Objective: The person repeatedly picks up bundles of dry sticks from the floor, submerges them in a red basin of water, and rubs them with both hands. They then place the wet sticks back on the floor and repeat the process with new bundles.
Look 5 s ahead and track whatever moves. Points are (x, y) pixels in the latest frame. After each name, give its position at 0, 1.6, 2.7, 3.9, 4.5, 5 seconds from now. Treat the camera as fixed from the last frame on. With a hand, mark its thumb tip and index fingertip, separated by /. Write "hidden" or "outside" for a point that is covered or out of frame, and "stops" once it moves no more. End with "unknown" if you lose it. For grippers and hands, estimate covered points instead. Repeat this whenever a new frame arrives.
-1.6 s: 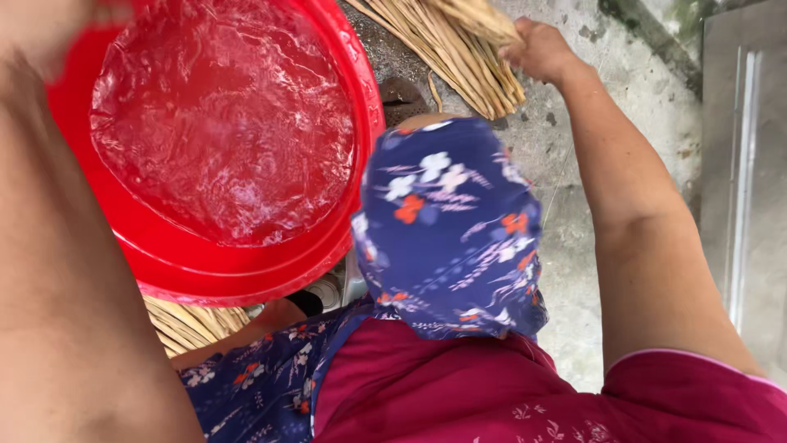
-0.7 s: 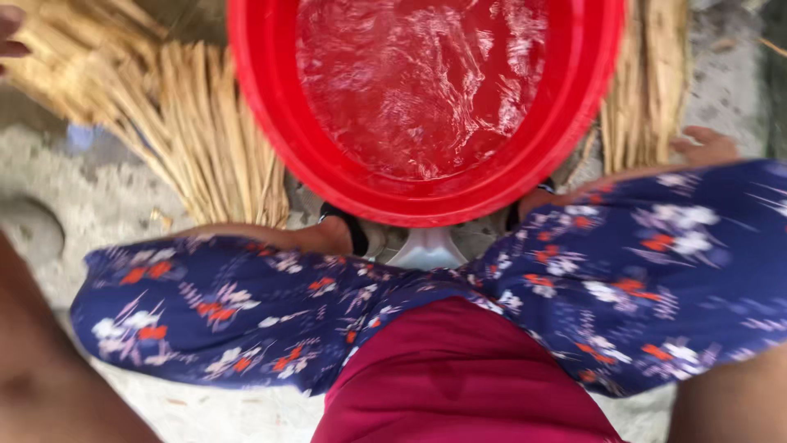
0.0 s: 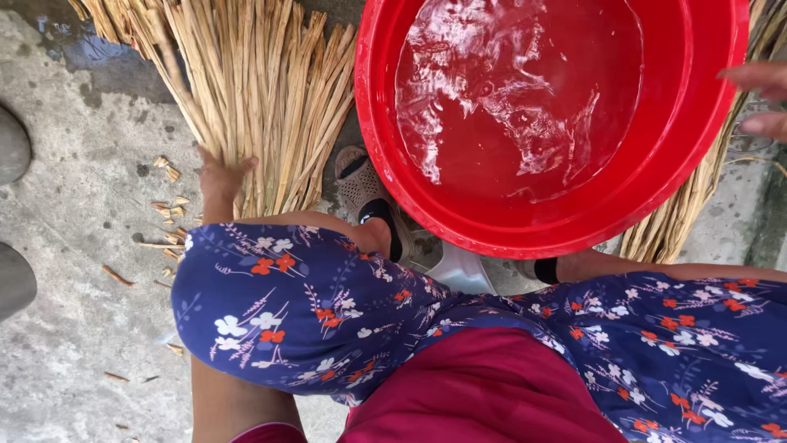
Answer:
bundle of dry sticks: (219, 92) (502, 76) (505, 60) (501, 81) (457, 50) (451, 72)
right hand: (711, 135)/(714, 90) (551, 91)/(561, 75) (509, 117)/(504, 110) (521, 89)/(541, 80) (472, 90)/(478, 66) (472, 91)/(468, 75)

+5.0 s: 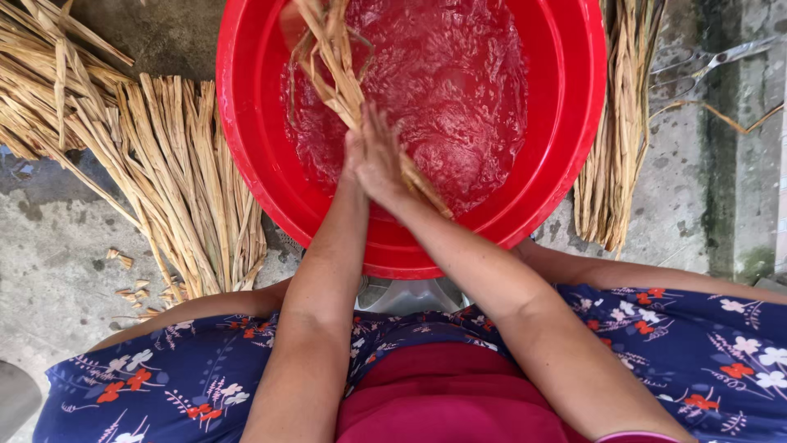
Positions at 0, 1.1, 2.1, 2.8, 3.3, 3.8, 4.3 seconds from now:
bundle of dry sticks: (347, 92) (443, 126) (400, 174) (398, 198) (396, 196) (414, 183) (410, 178)
left hand: (379, 105)/(389, 90) (450, 203)/(451, 188) (385, 99)/(409, 101) (414, 119)/(421, 129) (407, 101)/(422, 100) (413, 106)/(414, 108) (420, 88)/(421, 84)
right hand: (371, 106)/(363, 91) (418, 115)/(427, 106) (381, 102)/(390, 76) (428, 114)/(423, 114) (403, 94)/(400, 96) (451, 95)/(453, 88) (404, 79)/(409, 88)

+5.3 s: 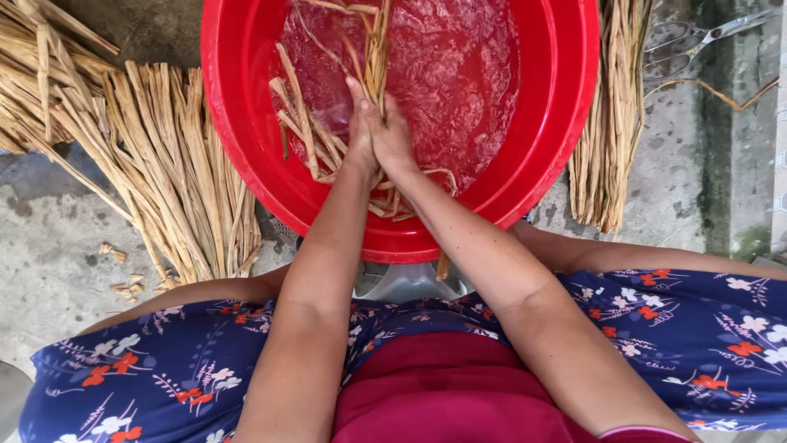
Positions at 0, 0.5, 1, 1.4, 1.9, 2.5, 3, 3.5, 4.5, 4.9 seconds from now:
bundle of dry sticks: (369, 148) (482, 83) (391, 78) (389, 85) (363, 61) (390, 92) (398, 105) (390, 108) (371, 75) (417, 30)
left hand: (357, 72)/(395, 93) (501, 138)/(482, 18) (394, 91)/(353, 73) (407, 126)/(403, 128) (389, 109)/(407, 103) (394, 114)/(394, 121) (416, 160)/(416, 168) (402, 157)/(384, 156) (413, 167)/(404, 143) (401, 133)/(387, 137)

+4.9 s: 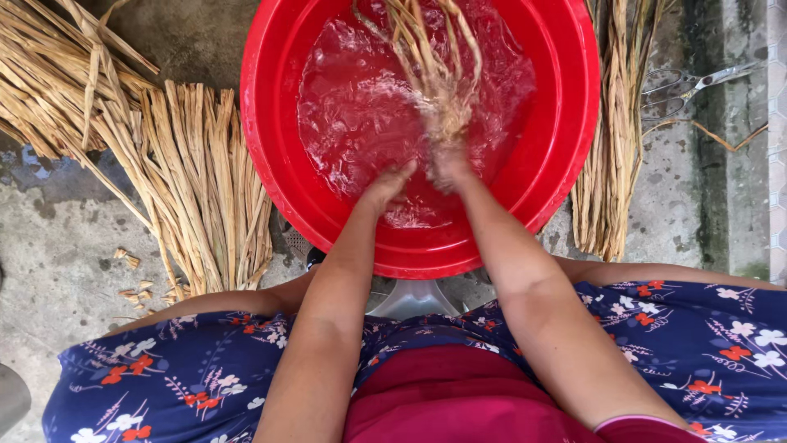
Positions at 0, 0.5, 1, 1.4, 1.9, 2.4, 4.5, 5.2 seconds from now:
bundle of dry sticks: (433, 68) (376, 125) (454, 37) (396, 54) (369, 74) (439, 125) (643, 93) hidden
left hand: (413, 159)/(399, 162) (387, 103)/(390, 102) (282, 83)/(309, 96) (393, 131)/(382, 150) (434, 137)/(431, 151) (361, 55)/(368, 53) outside outside
right hand: (434, 152)/(432, 155) (437, 213)/(444, 203) (572, 133)/(578, 111) (401, 170)/(408, 156) (421, 173)/(423, 179) (567, 208)/(572, 197) (670, 83)/(682, 65) (514, 53)/(507, 45)

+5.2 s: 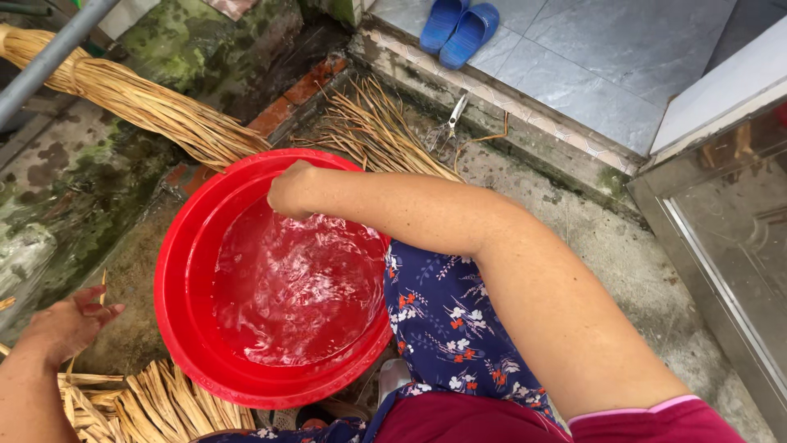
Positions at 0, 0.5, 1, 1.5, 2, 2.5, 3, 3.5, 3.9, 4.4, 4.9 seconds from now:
right hand: (302, 211)/(299, 210) (308, 205)/(303, 201) (310, 208)/(307, 202) stops

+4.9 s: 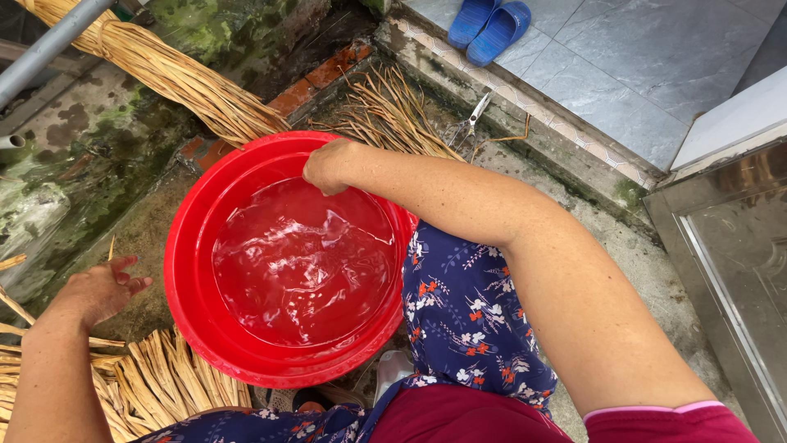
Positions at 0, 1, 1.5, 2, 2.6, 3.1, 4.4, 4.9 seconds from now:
bundle of dry sticks: hidden hidden hidden hidden outside outside (222, 273) (250, 256)
right hand: (331, 192)/(326, 186) (385, 209)/(373, 197) (452, 176)/(440, 166) (447, 172)/(432, 164) (440, 171)/(425, 163) (448, 170)/(436, 160) (334, 182)/(321, 162) (337, 284)/(337, 264)

